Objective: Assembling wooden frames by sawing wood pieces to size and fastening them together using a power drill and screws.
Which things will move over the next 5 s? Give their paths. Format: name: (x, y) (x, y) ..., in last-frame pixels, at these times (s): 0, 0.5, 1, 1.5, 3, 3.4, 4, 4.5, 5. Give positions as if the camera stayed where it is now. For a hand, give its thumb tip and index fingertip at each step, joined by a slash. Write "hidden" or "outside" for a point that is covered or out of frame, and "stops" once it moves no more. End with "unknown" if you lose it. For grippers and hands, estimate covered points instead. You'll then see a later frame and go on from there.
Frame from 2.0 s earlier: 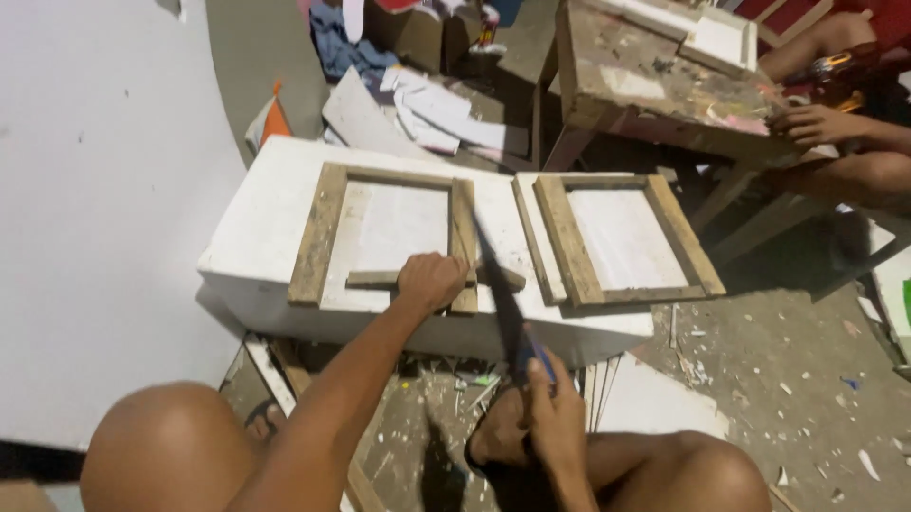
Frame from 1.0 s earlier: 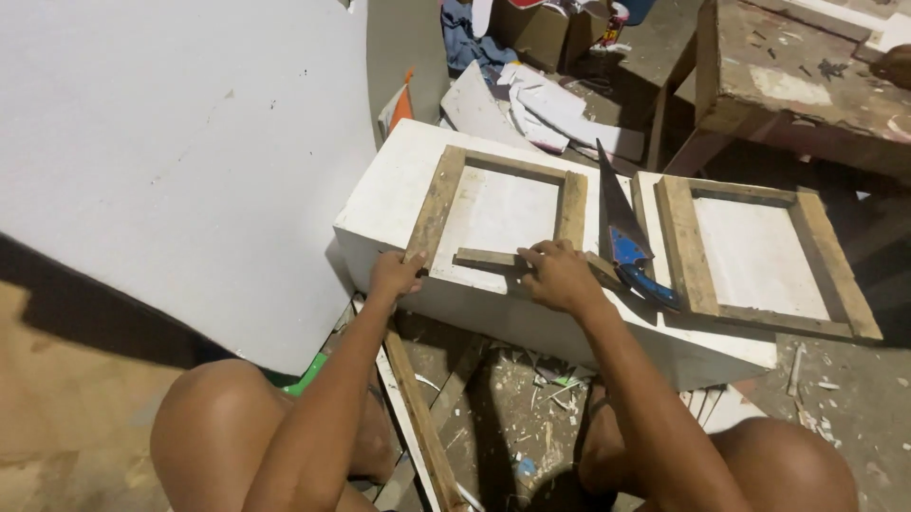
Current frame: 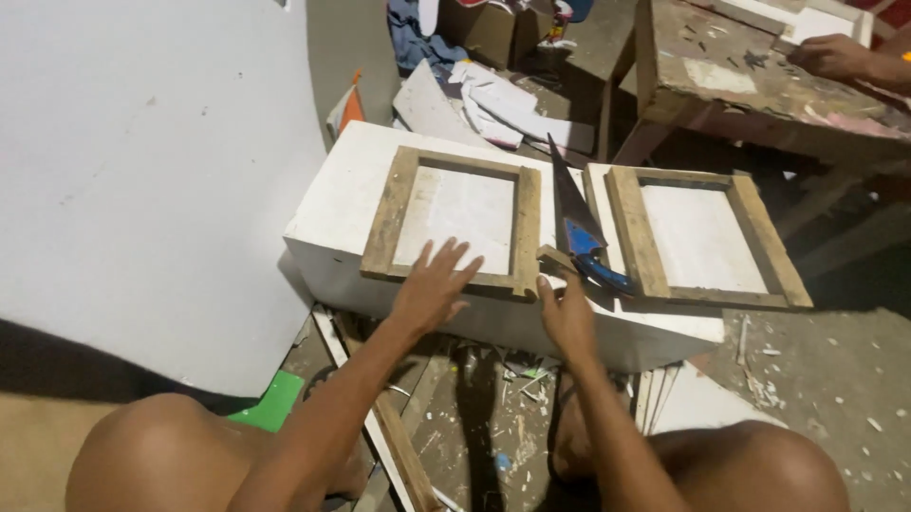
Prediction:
wooden frame with white panel: (455, 220) (455, 220) (456, 225) (455, 225) (458, 221) (456, 219) (418, 228) (392, 227) (402, 251)
long wooden strip: (455, 279) (443, 278) (452, 281) (450, 280) (441, 281) (444, 277) (401, 275) (325, 257) (321, 251)
short wooden offcut: (558, 259) (558, 259) (558, 259) (558, 259) (558, 259) (558, 259) (542, 270) (557, 267) (557, 267)
left hand: (461, 303)/(480, 257) (490, 286)/(504, 268) (454, 281)/(437, 246) (398, 264)/(383, 279) (394, 286)/(395, 263) (402, 273)/(386, 249) (352, 250)/(341, 269) (360, 264)/(342, 287) (317, 266)/(321, 280)
right hand: (540, 283)/(553, 266) (513, 278)/(529, 296) (533, 281)/(529, 295) (501, 278)/(506, 294) (497, 305)/(502, 296) (497, 299)/(496, 277) (546, 281)/(541, 265) (508, 250)/(514, 236) (489, 279)/(492, 283)

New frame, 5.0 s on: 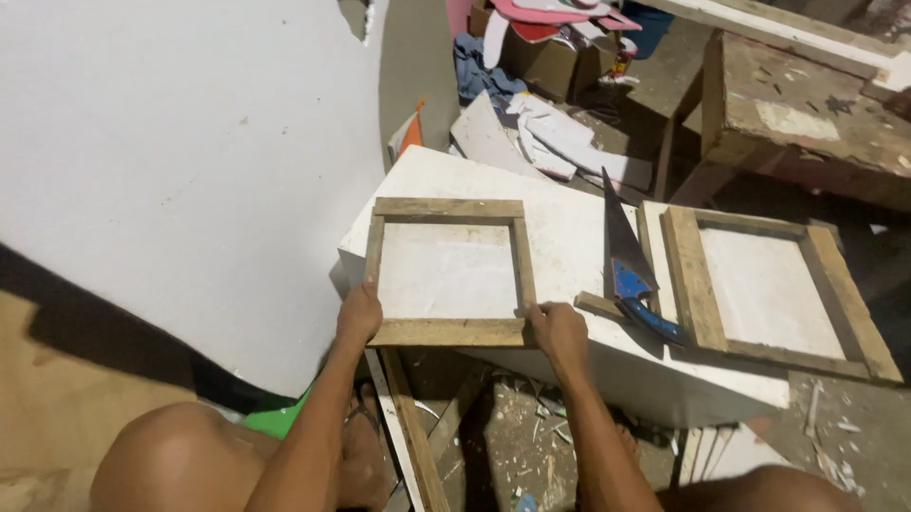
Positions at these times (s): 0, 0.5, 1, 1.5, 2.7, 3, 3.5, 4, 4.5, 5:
wooden frame with white panel: (448, 272) (456, 259) (481, 240) (470, 247) (468, 251) (467, 256) (472, 245) (472, 245) (452, 234) (425, 205)
long wooden strip: (373, 263) (377, 252) (400, 230) (391, 234) (395, 232) (408, 217) (413, 215) (413, 215) (397, 206) hidden
left hand: (368, 277)/(369, 291) (374, 269)/(376, 276) (394, 248)/(395, 257) (384, 256)/(387, 265) (387, 251)/(385, 257) (397, 236)/(389, 243) (529, 352)/(528, 307) (519, 345)/(528, 301) (491, 304)/(509, 272) (491, 271)/(478, 258)
right hand: (532, 310)/(535, 314) (535, 295)/(544, 307) (559, 283)/(563, 289) (542, 294)/(557, 291) (535, 297)/(540, 299) (524, 304)/(527, 309) (541, 306)/(546, 311) (547, 320)/(550, 307) (556, 307)/(574, 276) (513, 272)/(519, 235)

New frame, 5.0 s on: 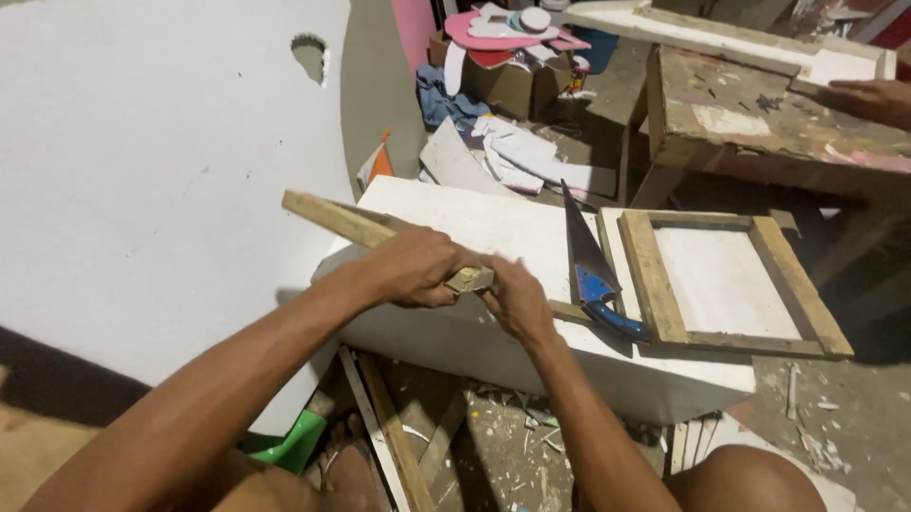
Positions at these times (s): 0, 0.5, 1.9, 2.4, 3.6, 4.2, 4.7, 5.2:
wooden frame with white panel: (384, 236) (452, 232) (443, 242) (447, 240) (443, 242) (444, 239) (443, 242) (442, 247)
left hand: (453, 293)/(440, 282) (514, 222)/(531, 181) (400, 309)/(394, 283) (404, 306)/(396, 280) (402, 305)/(395, 284) (406, 304)/(419, 289) (389, 295)/(367, 277) (398, 291)/(404, 311)
right hand: (478, 292)/(480, 255) (474, 274)/(482, 281) (507, 299)/(512, 275) (509, 295)/(515, 274) (510, 292)/(513, 277) (514, 292)/(512, 277) (519, 291)/(512, 277) (527, 308)/(523, 287)

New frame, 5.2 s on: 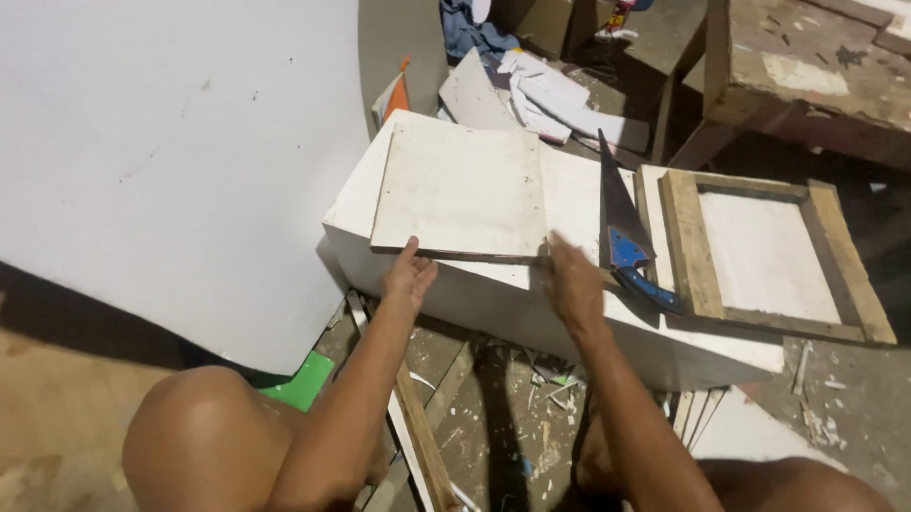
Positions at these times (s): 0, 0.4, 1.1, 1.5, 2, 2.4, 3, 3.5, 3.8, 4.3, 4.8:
wooden frame with white panel: (461, 192) (469, 182) (478, 176) (480, 182) (476, 177) (476, 179) (475, 177) (485, 174) (481, 181) (480, 175) (472, 169)
short wooden offcut: (608, 277) (588, 268) (505, 263) (481, 275) hidden hidden hidden hidden (449, 360) (461, 358) (456, 336)
left hand: (411, 235)/(415, 256) (419, 221)/(415, 240) (439, 220)/(439, 240) (440, 221)/(439, 243) (442, 222)/(442, 242) (442, 222)/(442, 241) (438, 218)/(439, 241) (445, 218)/(446, 240) (441, 224)/(443, 239) (437, 222)/(439, 239) (432, 216)/(435, 232)
right hand: (547, 267)/(546, 243) (588, 279)/(578, 263) (517, 270)/(528, 262) (493, 279)/(504, 251) (480, 355)/(484, 352) (413, 400)/(455, 402) (413, 346)/(415, 357) (407, 358)/(413, 356) (465, 374)/(466, 368) (461, 370)/(465, 354) (459, 355)/(452, 335)

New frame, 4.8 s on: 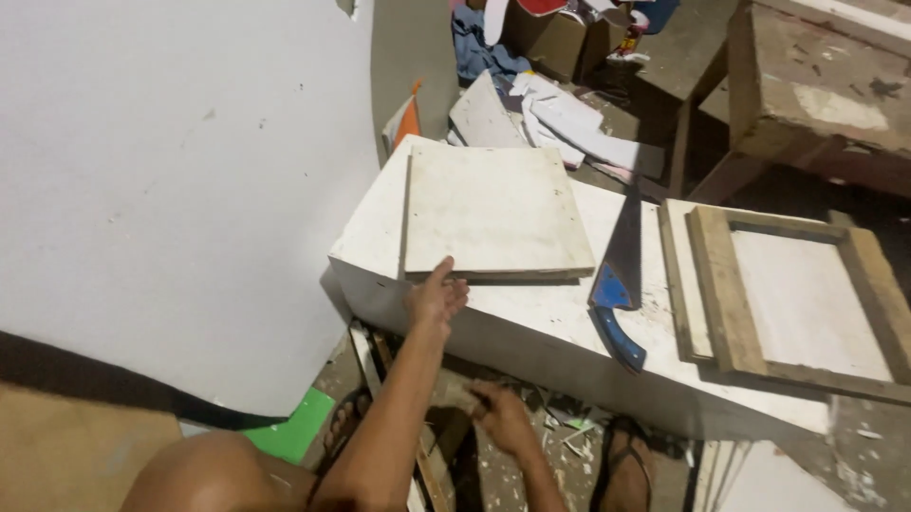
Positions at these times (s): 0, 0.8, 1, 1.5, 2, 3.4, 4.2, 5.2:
short wooden offcut: (477, 391) (528, 299) (532, 300) stops
left hand: (451, 262)/(453, 279) (451, 270)/(453, 288) (450, 272)/(451, 289) (454, 267)/(455, 290) (476, 275)/(476, 297) (429, 278)/(431, 282) (429, 276)/(428, 286) (425, 282)/(421, 288)
right hand: (478, 408)/(470, 385) (541, 305)/(556, 296) (545, 305)/(560, 301) (561, 300)/(591, 272) (557, 306)/(548, 279) (566, 291)/(575, 273) stops

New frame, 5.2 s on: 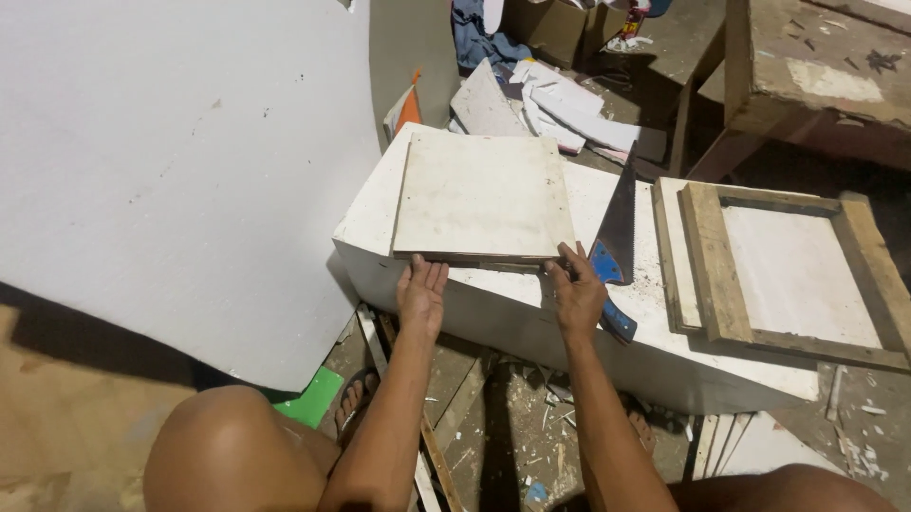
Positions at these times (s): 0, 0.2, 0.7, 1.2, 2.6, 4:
yellow and black power drill: hidden hidden hidden outside outside (671, 178)
left hand: (415, 254)/(412, 263) (422, 252)/(412, 262) (417, 259)/(411, 268) (530, 248)/(521, 228) (907, 293)/(857, 199) (650, 132)/(699, 139)
right hand: (548, 264)/(563, 243) (544, 263)/(560, 244) (544, 264)/(555, 249) (640, 243)/(646, 229) outside outside

